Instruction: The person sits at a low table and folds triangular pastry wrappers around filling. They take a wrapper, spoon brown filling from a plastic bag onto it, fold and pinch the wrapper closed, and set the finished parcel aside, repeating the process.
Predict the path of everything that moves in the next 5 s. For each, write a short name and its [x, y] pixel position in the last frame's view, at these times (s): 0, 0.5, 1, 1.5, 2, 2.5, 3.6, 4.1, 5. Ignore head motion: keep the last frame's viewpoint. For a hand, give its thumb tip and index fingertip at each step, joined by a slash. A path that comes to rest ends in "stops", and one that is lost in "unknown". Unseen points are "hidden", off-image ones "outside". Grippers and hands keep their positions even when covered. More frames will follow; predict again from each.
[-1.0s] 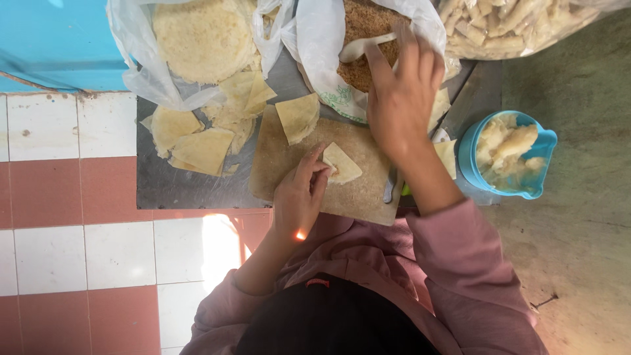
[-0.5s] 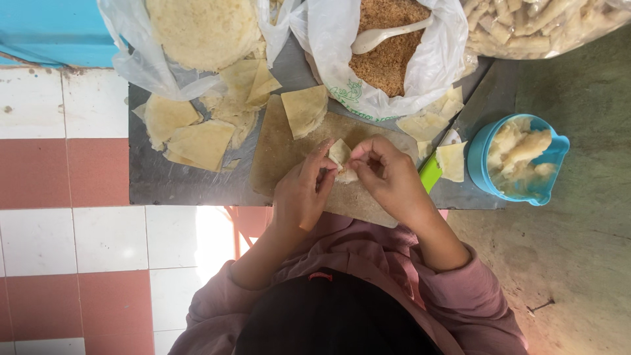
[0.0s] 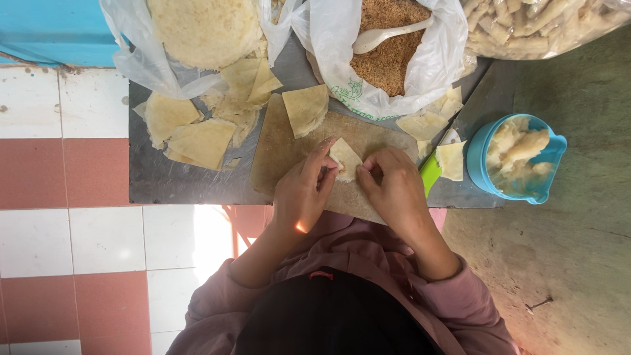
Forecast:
filled pastry wrapper: [345, 160] [340, 157] [340, 160] [341, 162] [342, 159] [340, 156] [341, 155] [340, 154] [339, 145]
left hand: [336, 172]/[332, 139] [334, 172]/[330, 139] [336, 171]/[337, 149] [327, 187]/[334, 169] [337, 170]/[331, 165] [332, 176]/[331, 162] [323, 170]/[333, 155] [336, 164]/[336, 149] [307, 145]/[312, 104]
right hand: [360, 170]/[370, 169] [349, 167]/[345, 159] [348, 174]/[347, 163] [356, 191]/[348, 175] [347, 180]/[351, 171] [347, 174]/[347, 161] [341, 172]/[343, 152] [341, 165]/[342, 152] [344, 155]/[347, 128]

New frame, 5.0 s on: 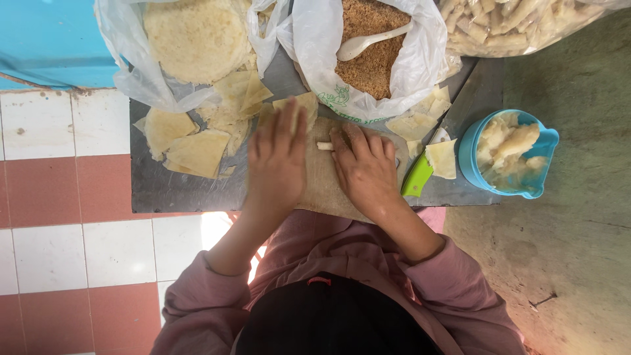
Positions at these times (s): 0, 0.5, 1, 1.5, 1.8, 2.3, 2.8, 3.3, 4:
filled pastry wrapper: [328, 146] [336, 122] hidden hidden hidden hidden hidden hidden hidden
stack of triangular pastry wrappers: [301, 108] [301, 108] [301, 108] [272, 118] [291, 131] [259, 129] [254, 147] [280, 147] [288, 203]
single thin pastry wrapper: hidden hidden hidden hidden hidden [312, 113] [265, 82] stops
left hand: [297, 147]/[299, 108] [293, 125]/[273, 98] [266, 125]/[264, 110] [276, 137]/[272, 124] [289, 141]/[286, 129] [233, 144]/[237, 141] [250, 152]/[241, 142] [280, 160]/[258, 129] [282, 207]/[271, 200]
right hand: [334, 156]/[335, 130] [343, 130]/[346, 120] [557, 16]/outside [286, 122]/[285, 118] [305, 131]/[296, 127] [341, 106]/[354, 100] [265, 154]/[269, 133] [295, 157]/[293, 138] [307, 172]/[299, 157]

